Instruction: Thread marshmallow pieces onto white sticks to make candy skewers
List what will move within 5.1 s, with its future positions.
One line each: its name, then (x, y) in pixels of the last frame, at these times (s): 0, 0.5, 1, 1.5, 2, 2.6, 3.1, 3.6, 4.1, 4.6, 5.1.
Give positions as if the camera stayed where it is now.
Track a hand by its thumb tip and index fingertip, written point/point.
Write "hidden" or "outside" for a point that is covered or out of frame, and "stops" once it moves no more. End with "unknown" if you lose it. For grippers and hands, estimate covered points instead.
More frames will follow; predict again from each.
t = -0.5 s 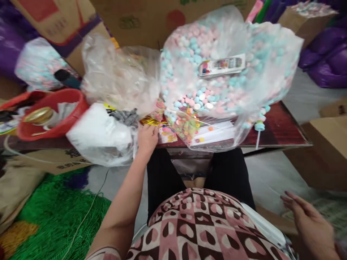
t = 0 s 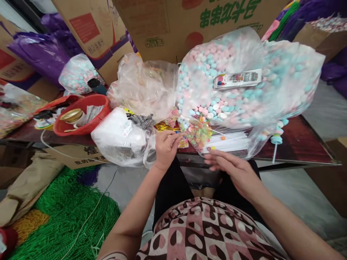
pastel marshmallow skewer with green candies: (278, 135) (278, 135) (278, 135) (278, 135) (281, 129) (279, 130) (292, 133) (269, 158) (286, 126) (251, 132) (231, 139)
clear printed candy wrapper: (175, 135) (216, 154) (222, 156) (224, 156) (229, 151) (223, 146) (221, 144) (226, 151) (237, 158) (238, 165) (231, 166)
left hand: (182, 137)/(181, 136) (209, 149)/(205, 137) (212, 150)/(207, 159) (215, 150)/(212, 154) (218, 146)/(213, 157) (213, 145)/(210, 153) (212, 140)/(210, 151) (211, 144)/(210, 155) (223, 155)/(221, 161) (226, 163)/(227, 165) (224, 162)/(223, 163)
right hand: (219, 157)/(211, 153) (223, 154)/(217, 152) (229, 155)/(227, 161) (237, 153)/(236, 165) (267, 144)/(264, 146) (294, 152)/(290, 155) (312, 153)/(303, 152) (308, 182)/(291, 176) (286, 158)/(278, 159) (257, 159)/(251, 162) (244, 164)/(236, 166)

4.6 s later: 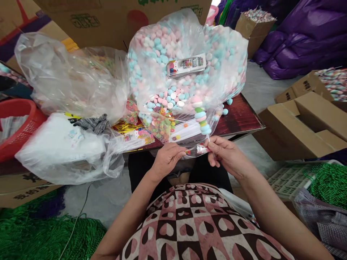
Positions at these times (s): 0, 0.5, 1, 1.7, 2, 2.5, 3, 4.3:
pastel marshmallow skewer with green candies: (201, 118) (188, 128) (211, 110) (212, 149) (213, 152) (213, 153) (211, 151) (182, 142)
clear printed candy wrapper: (195, 151) (191, 153) (187, 145) (182, 146) (184, 149) (188, 152) (187, 151) (167, 134)
left hand: (185, 152)/(188, 153) (185, 151)/(186, 151) (176, 144)/(177, 149) (167, 143)/(170, 146) (172, 145)/(174, 148) (174, 146)/(175, 149) (175, 146)/(176, 150) (159, 133)/(173, 122)
right hand: (207, 142)/(205, 146) (199, 149)/(196, 151) (214, 141)/(211, 143) (238, 160)/(230, 157) (242, 161)/(234, 158) (240, 159)/(234, 156) (238, 153)/(233, 154) (204, 153)/(202, 156)

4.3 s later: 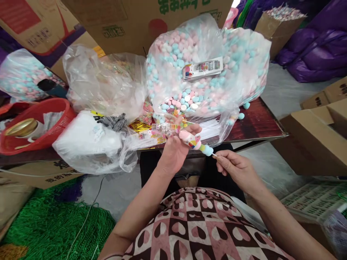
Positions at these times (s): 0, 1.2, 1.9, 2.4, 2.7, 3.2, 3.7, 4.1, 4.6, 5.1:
pastel marshmallow skewer with green candies: (196, 143) (175, 127) (176, 131) (176, 130) (176, 129) (195, 146) (184, 142) (169, 135) (102, 142) (105, 143)
clear printed candy wrapper: (182, 134) (176, 130) (177, 132) (177, 131) (176, 130) (195, 146) (184, 142) (169, 135) (102, 142) (105, 143)
left hand: (176, 132)/(188, 123) (184, 133)/(191, 128) (193, 147)/(192, 155) (178, 137)/(188, 138) (191, 138)/(193, 131) (197, 160)/(202, 167) (186, 160)/(188, 168) (165, 148)/(168, 149) (111, 149)/(121, 153) (114, 149)/(123, 153)
right hand: (217, 156)/(214, 159) (195, 159)/(191, 162) (201, 153)/(199, 139) (197, 156)/(192, 143) (193, 158)/(186, 149) (196, 145)/(191, 133) (178, 149)/(176, 138) (157, 142)/(161, 136) (144, 131)/(146, 131) (150, 127)/(151, 127)

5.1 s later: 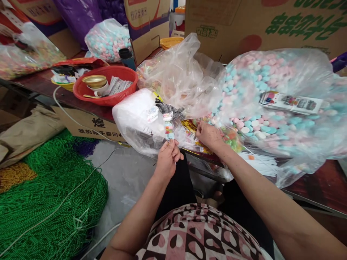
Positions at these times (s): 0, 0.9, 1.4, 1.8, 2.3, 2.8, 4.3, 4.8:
pastel marshmallow skewer with green candies: (169, 127) (172, 129) (187, 127) (198, 127) (202, 129) (203, 129) (231, 146) (224, 139)
clear printed candy wrapper: (169, 127) (172, 129) (187, 127) (198, 127) (202, 129) (203, 129) (231, 146) (224, 139)
gold twist tie: hidden (194, 129) (202, 132) (203, 140) (203, 141) (205, 143) (223, 161) (217, 153)
left hand: (175, 137)/(178, 144) (179, 138)/(180, 144) (193, 136)/(193, 142) (204, 139)/(199, 144) (207, 146)/(200, 149) (203, 139)/(204, 149) (220, 156)/(224, 170) (219, 148)/(215, 157)
right hand: (200, 130)/(199, 129) (198, 128)/(195, 129) (210, 133)/(208, 135) (209, 143)/(209, 145) (211, 143)/(210, 146) (210, 147)/(208, 143) (224, 160)/(222, 162) (222, 153)/(219, 157)

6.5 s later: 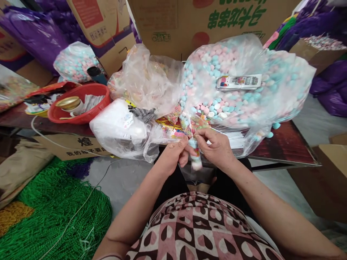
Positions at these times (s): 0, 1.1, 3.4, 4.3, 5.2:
pastel marshmallow skewer with green candies: (195, 154) (317, 217) hidden hidden hidden
clear printed candy wrapper: (195, 154) (317, 217) hidden hidden hidden
gold twist tie: (192, 137) (316, 204) hidden hidden hidden
cardboard box of wrapped skewers: hidden outside hidden (278, 224) (278, 224)
left hand: (186, 135)/(192, 153) (221, 156)/(228, 149) (223, 152)/(232, 139) (224, 152)/(237, 138) (225, 151)/(230, 138)
right hand: (196, 136)/(193, 140) (318, 200)/(308, 203) unknown

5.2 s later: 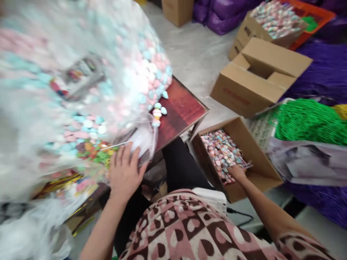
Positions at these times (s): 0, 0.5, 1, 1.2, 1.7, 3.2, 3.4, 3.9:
short marshmallow skewer with orange candy: (157, 115) (157, 115) (157, 115) (157, 115) (157, 115) (164, 113) (167, 113) (165, 134)
left hand: (145, 162)/(139, 147) (143, 164)/(138, 150) (141, 167)/(137, 153) (141, 167)/(137, 153) (142, 168)/(138, 154) (145, 150)/(147, 144) (146, 148)/(151, 142) (149, 133)/(150, 121)
right hand: (225, 165)/(226, 165) (201, 126)/(197, 123) (161, 110)/(152, 106) (166, 110)/(157, 104) (164, 113)/(161, 109) (171, 123)/(167, 118) (176, 122)/(171, 115) (181, 147)/(175, 140)

